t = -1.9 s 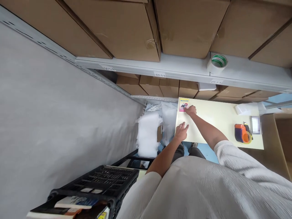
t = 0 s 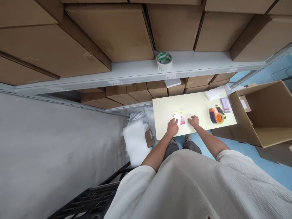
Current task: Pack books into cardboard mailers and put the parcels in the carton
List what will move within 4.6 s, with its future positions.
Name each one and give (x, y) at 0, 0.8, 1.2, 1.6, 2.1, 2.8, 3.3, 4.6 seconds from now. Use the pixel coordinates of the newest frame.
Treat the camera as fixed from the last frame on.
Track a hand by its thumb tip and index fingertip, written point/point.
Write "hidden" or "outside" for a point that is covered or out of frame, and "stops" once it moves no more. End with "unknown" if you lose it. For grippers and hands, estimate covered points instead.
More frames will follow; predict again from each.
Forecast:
small pink and yellow book: (179, 117) (178, 118) (178, 117) (177, 115) (169, 120) (168, 118) (174, 117) (183, 115)
translucent wrapping sheet: (182, 118) (179, 118) (178, 118) (177, 116) (169, 121) (168, 119) (174, 117) (183, 116)
right hand: (189, 120)/(191, 118) (182, 121)/(179, 119) (183, 122)/(180, 120) (181, 115)/(180, 119) (172, 117)/(171, 120) (170, 120)/(169, 121) (177, 120)/(176, 119) (223, 118)/(220, 116)

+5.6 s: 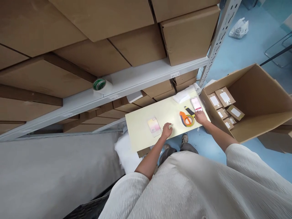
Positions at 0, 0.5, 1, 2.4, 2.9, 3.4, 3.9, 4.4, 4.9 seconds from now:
black and yellow utility knife: (190, 112) (188, 110) (187, 108) (142, 132) (141, 128) (146, 137) (148, 145) (144, 134) (143, 111)
left hand: (170, 128)/(172, 124) (166, 130)/(167, 126) (163, 131)/(164, 128) (140, 144)/(142, 139) (141, 146)/(143, 138) (141, 145)/(143, 138) (141, 146)/(143, 139) (138, 147)/(141, 140) (145, 138)/(149, 133)
right hand: (196, 116)/(195, 115) (189, 112)/(190, 111) (189, 111)/(189, 109) (144, 132)/(146, 133) (144, 128)/(145, 129) (149, 136)/(150, 138) (152, 144)/(154, 146) (146, 135)/(149, 136) (145, 111)/(149, 109)

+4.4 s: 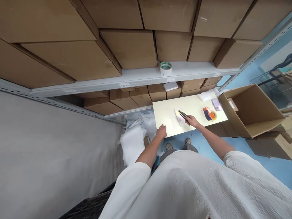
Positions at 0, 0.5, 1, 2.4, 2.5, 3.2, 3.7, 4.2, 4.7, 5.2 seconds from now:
small pink and yellow book: (181, 116) (181, 116) (180, 114) (180, 115) (180, 114) (175, 117) (171, 119) (163, 112) (159, 111) (159, 110)
translucent wrapping sheet: (181, 117) (181, 117) (180, 115) (180, 116) (181, 115) (175, 118) (171, 119) (163, 113) (160, 112) (159, 111)
black and yellow utility knife: (184, 116) (194, 94) (200, 66) (206, 66) stops
left hand: (164, 132)/(166, 127) (173, 124)/(175, 121) (180, 119)/(181, 117) (182, 122)/(179, 118) (182, 121)/(179, 118) (167, 119)/(168, 118) (166, 123)/(166, 120) (161, 120)/(161, 115) (160, 120)/(159, 115) (160, 119)/(160, 114)
right hand: (184, 117)/(185, 119) (198, 93)/(194, 95) (204, 66)/(201, 65) (185, 113)/(184, 115) (183, 112)/(184, 115) (178, 118)/(178, 117) (175, 119)/(175, 119) (167, 113)/(167, 113) (163, 111)/(163, 111) (170, 115)/(170, 114)

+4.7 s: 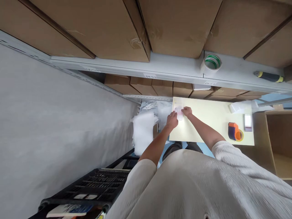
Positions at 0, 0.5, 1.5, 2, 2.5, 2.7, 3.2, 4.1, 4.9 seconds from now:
cardboard mailer with white labels: hidden hidden outside outside outside outside outside outside (169, 193)
left hand: (176, 120)/(177, 113) (177, 119)/(178, 112) (184, 161)/(180, 152) outside outside outside outside outside outside
right hand: (182, 110)/(183, 110) (189, 117)/(189, 116) (190, 149)/(187, 148) (160, 216)/(155, 218) outside outside outside outside outside

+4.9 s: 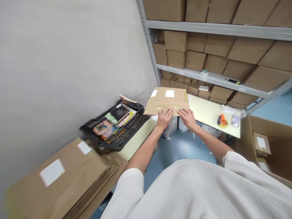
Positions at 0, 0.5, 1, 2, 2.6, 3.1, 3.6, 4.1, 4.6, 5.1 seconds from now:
cardboard mailer with white labels: (167, 101) (196, 102) (198, 102) (195, 108) (194, 111) (194, 112) (194, 112) (192, 111) (195, 110) (194, 111)
left hand: (170, 115)/(175, 111) (194, 110)/(200, 109) (191, 106)/(197, 107) (185, 108)/(189, 107) (187, 109)/(188, 108) (185, 111)/(185, 111) (183, 111)/(182, 108) (182, 106)/(182, 103) (186, 98)/(187, 95) (185, 99)/(186, 97)
right hand: (181, 117)/(176, 111) (203, 114)/(200, 109) (198, 111)/(197, 108) (201, 112)/(201, 112) (203, 105)/(205, 103) (203, 106)/(205, 102) (203, 106)/(205, 101) (203, 107)/(207, 104) (206, 113)/(210, 112) (206, 114)/(210, 114)

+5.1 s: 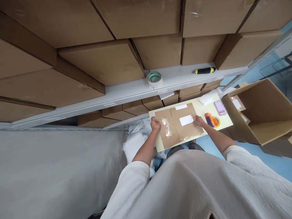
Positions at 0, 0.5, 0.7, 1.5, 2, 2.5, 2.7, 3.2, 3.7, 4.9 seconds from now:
cardboard mailer with white labels: (178, 124) (178, 121) (180, 115) (188, 116) (187, 120) (188, 123) (188, 123) (186, 120) (187, 118) (181, 124)
right hand: (194, 122)/(196, 116) (197, 107)/(197, 106) (203, 103)/(202, 103) (215, 104)/(209, 109) (202, 117)/(202, 110) (208, 116)/(201, 105) (205, 122)/(199, 105) (198, 114)/(197, 100) (201, 112)/(199, 100) (192, 117)/(190, 106)

